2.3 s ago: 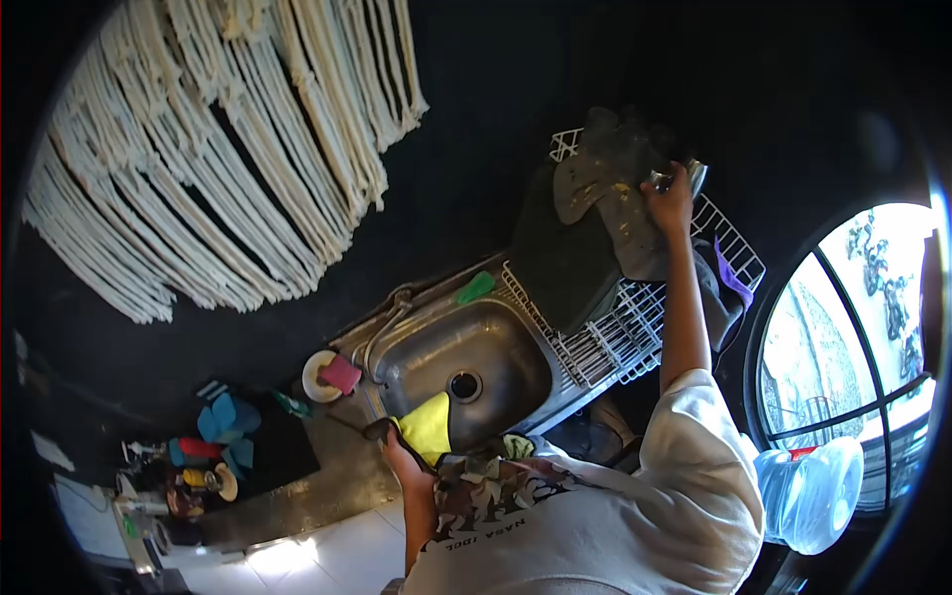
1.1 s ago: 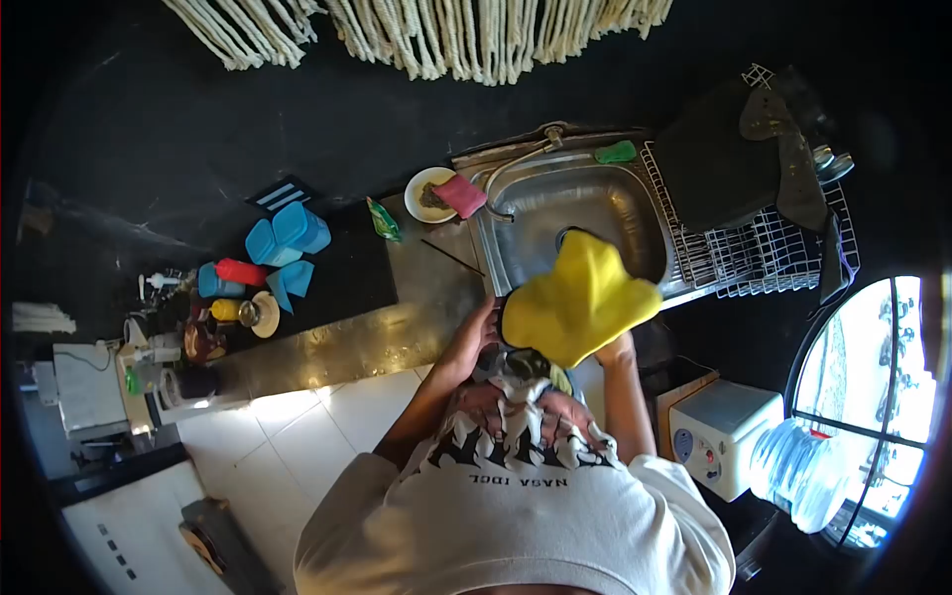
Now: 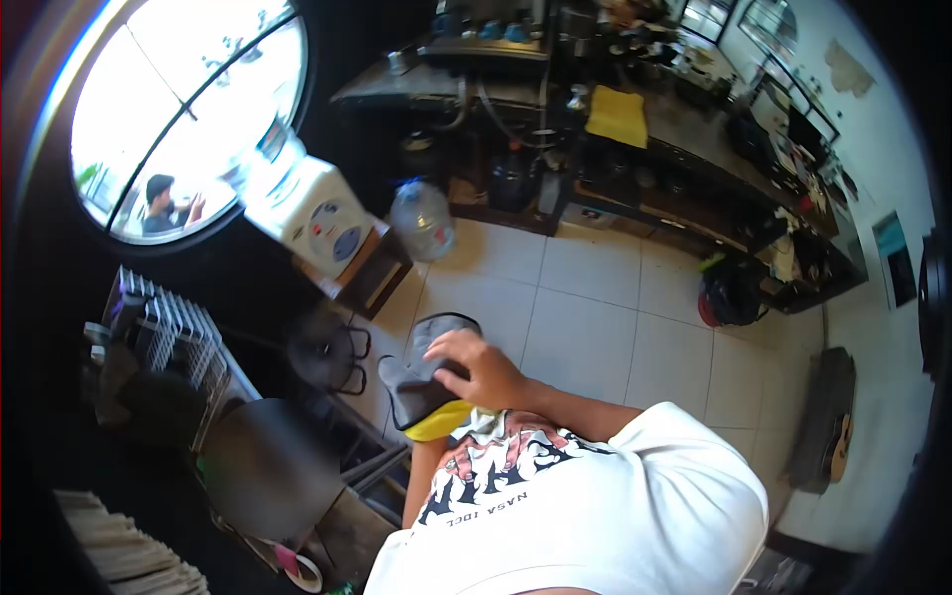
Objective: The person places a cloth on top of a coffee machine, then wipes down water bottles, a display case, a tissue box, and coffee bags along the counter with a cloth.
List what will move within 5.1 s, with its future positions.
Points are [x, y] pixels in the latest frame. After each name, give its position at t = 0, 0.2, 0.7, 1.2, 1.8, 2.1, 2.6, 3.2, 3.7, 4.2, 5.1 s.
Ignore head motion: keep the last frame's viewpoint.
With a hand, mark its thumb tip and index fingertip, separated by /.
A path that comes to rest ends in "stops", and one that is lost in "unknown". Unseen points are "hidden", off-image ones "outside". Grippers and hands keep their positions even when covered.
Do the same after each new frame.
yellow and gray cloth: [428, 379] [512, 354] [650, 305] [687, 295] [757, 341] [769, 342] [825, 337] [822, 330] [792, 299] [747, 287] [641, 158]
left hand: [407, 373]/[432, 364] [552, 334]/[539, 316] [589, 267]/[599, 281] [693, 279]/[688, 297] [786, 315]/[778, 326] [782, 322]/[775, 316] [834, 296]/[830, 300] [834, 302]/[831, 304] [807, 296]/[804, 298] [768, 297]/[762, 295] [638, 149]/[631, 148]
right hand: [443, 387]/[432, 363] [545, 319]/[552, 299] [696, 305]/[687, 306] [709, 278]/[709, 275] [787, 326]/[787, 320] [805, 338]/[805, 338] [846, 347]/[849, 351] [840, 338]/[837, 337] [815, 291]/[811, 284] [773, 253]/[771, 252] [676, 104]/[672, 100]

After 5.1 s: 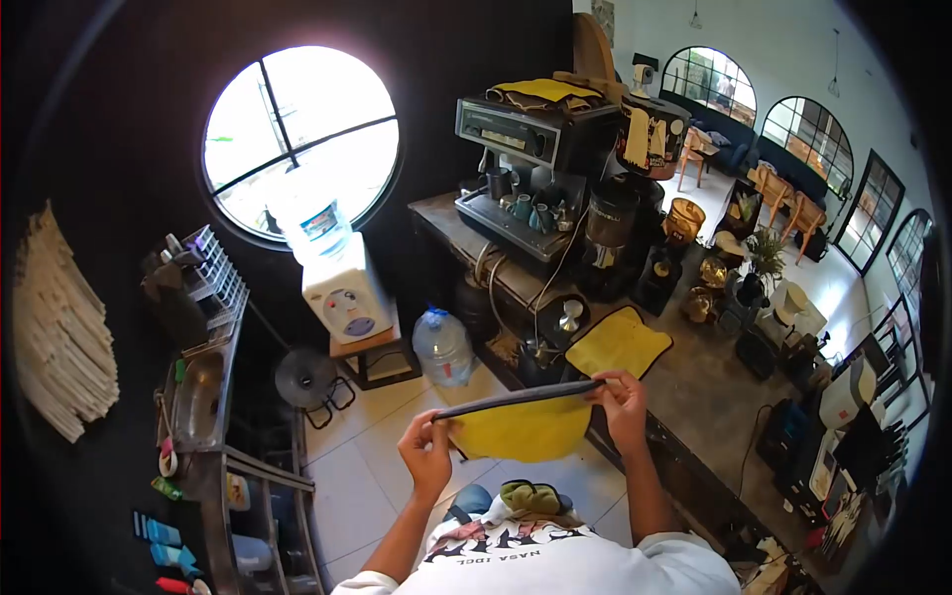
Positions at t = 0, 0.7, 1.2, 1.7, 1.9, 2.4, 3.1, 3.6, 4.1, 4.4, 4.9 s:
yellow and gray cloth: [521, 424] [523, 97] [533, 104] stops
left hand: [447, 417]/[449, 411] [495, 72]/[485, 46] [472, 224]/[473, 231] [536, 430]/[562, 425] [553, 515]/[579, 509] outside outside unknown
right hand: [601, 384]/[597, 376] [532, 75]/[534, 49] [563, 371]/[564, 370] [465, 588]/[466, 590] [536, 568]/[541, 566] outside unknown

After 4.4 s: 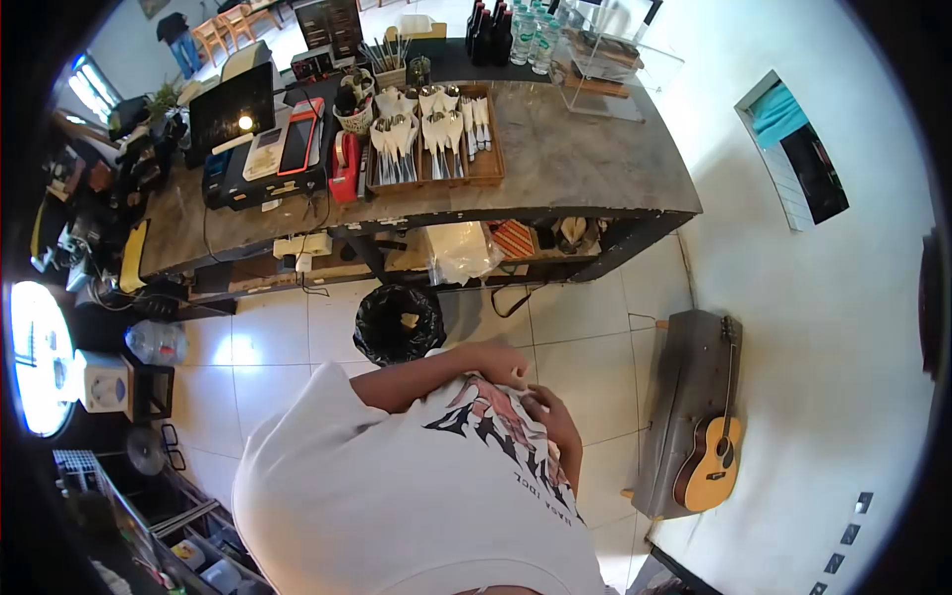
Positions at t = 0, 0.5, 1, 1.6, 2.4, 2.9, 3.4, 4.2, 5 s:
dark gray and olive cloth: hidden [586, 363] [631, 354] [628, 340] [631, 310] [706, 225] [707, 259] [735, 194] [721, 110]
left hand: [520, 390]/[512, 381] [570, 358]/[558, 352] [618, 357]/[612, 356] [615, 310]/[610, 313] [620, 215]/[621, 222] [664, 162]/[669, 174] [712, 242]/[712, 243] [737, 176]/[733, 184] [725, 91]/[722, 101]
right hand: [529, 398]/[526, 391] [590, 347]/[590, 351] [648, 329]/[641, 332] [628, 356]/[621, 347] [631, 352]/[623, 350] [728, 258]/[721, 257] [710, 272]/[712, 273] [742, 220]/[735, 220] [719, 121]/[711, 117]

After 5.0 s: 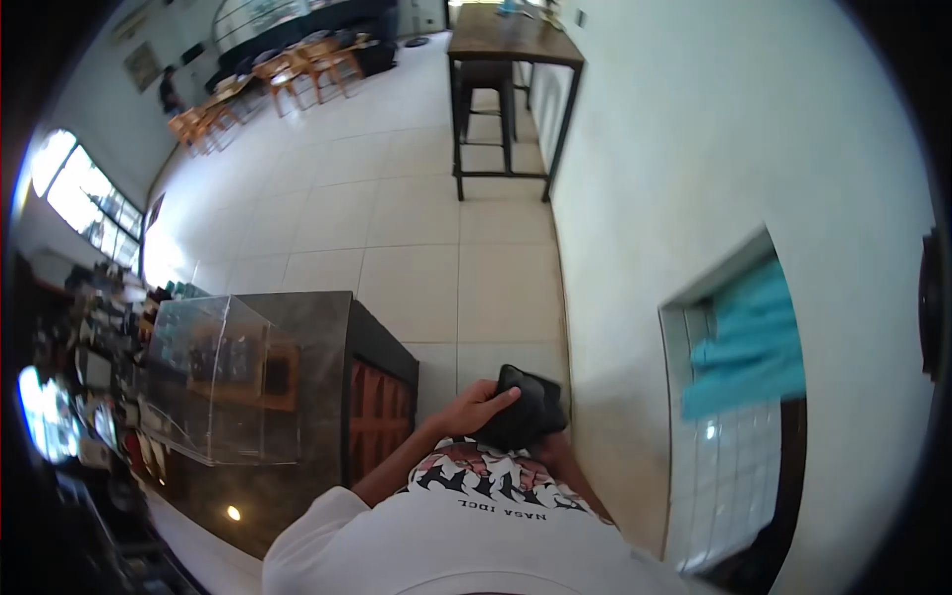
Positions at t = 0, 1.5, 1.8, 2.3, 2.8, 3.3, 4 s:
dark gray and olive cloth: [522, 411] [313, 139] [269, 155] [215, 209] [192, 245] [197, 258] [189, 252]
clear water bottle with teal cap: hidden [196, 272] [196, 272] [180, 285] [198, 275] [181, 245] [166, 214]
left hand: [514, 387]/[506, 407] [306, 190]/[306, 193] [264, 234]/[263, 240] [183, 280]/[175, 300] [207, 261]/[194, 275] [181, 249]/[182, 260] [167, 225]/[168, 234]
right hand: [535, 414]/[526, 400] [305, 152]/[305, 148] [261, 166]/[260, 166] [215, 223]/[205, 218] [202, 251]/[187, 258] [209, 240]/[194, 266] [206, 241]/[188, 252]

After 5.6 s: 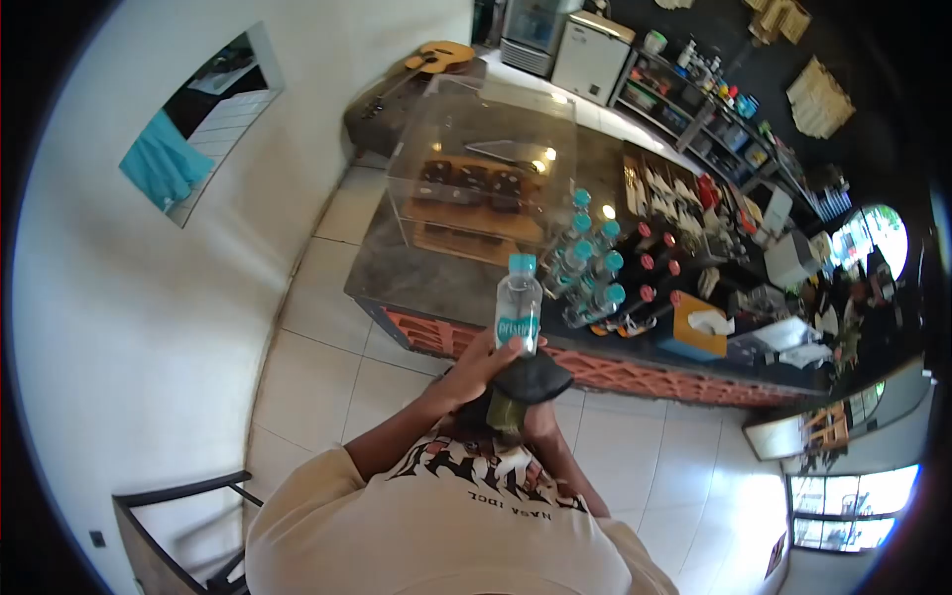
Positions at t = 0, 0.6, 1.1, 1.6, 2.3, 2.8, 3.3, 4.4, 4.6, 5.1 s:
dark gray and olive cloth: [524, 387] [561, 362] [564, 361] [561, 349] [553, 371] [547, 374] [563, 359] [556, 351] [566, 350] [504, 327]
clear water bottle with teal cap: [518, 309] [534, 340] [494, 396] [533, 382] [511, 396] [517, 382] [523, 381] [518, 380] [537, 345] [546, 280]
left hand: [508, 328]/[529, 326] [523, 367]/[522, 353] [499, 387]/[507, 373] [534, 400]/[529, 360] [514, 410]/[522, 373] [498, 398]/[513, 387] [530, 400]/[534, 373] [517, 394]/[521, 355] [518, 382]/[522, 358] [515, 313]/[527, 265]
right hand: [509, 388]/[506, 368] [540, 369]/[546, 346] [571, 347]/[548, 336] [579, 343]/[576, 329] [564, 361]/[564, 344] [542, 376]/[550, 346] [551, 359]/[565, 341] [555, 341]/[570, 327] [556, 338]/[555, 322] [494, 318]/[511, 299]

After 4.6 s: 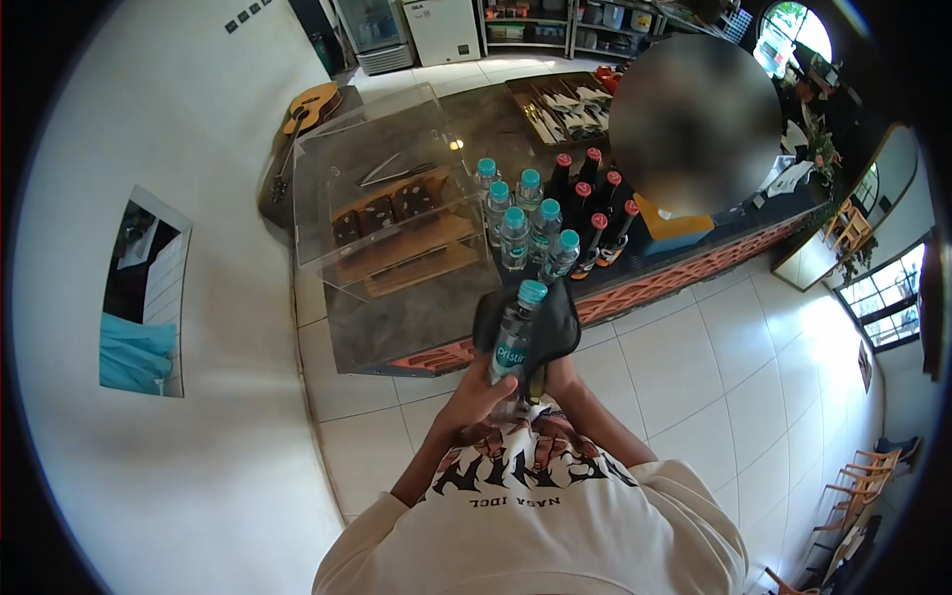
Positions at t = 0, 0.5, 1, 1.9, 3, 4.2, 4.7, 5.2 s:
dark gray and olive cloth: [544, 327] [475, 339] [467, 381] [471, 356] [553, 370] [630, 304] [627, 296] [636, 295]
clear water bottle with teal cap: [515, 338] [475, 286] [479, 319] [463, 270] [489, 284] [533, 266] [542, 253] hidden
left hand: [519, 379]/[513, 352] [471, 327]/[459, 274] [486, 312]/[515, 305] [466, 215]/[493, 238] [500, 307]/[498, 269] [534, 279]/[523, 250] [565, 253]/[544, 221] [586, 269]/[574, 244]
right hand: [528, 323]/[521, 306] [460, 338]/[467, 308] [466, 370]/[489, 331] [490, 346]/[477, 325] [581, 370]/[568, 358] [656, 297]/[640, 279] [652, 286]/[634, 268] [654, 283]/[635, 268]

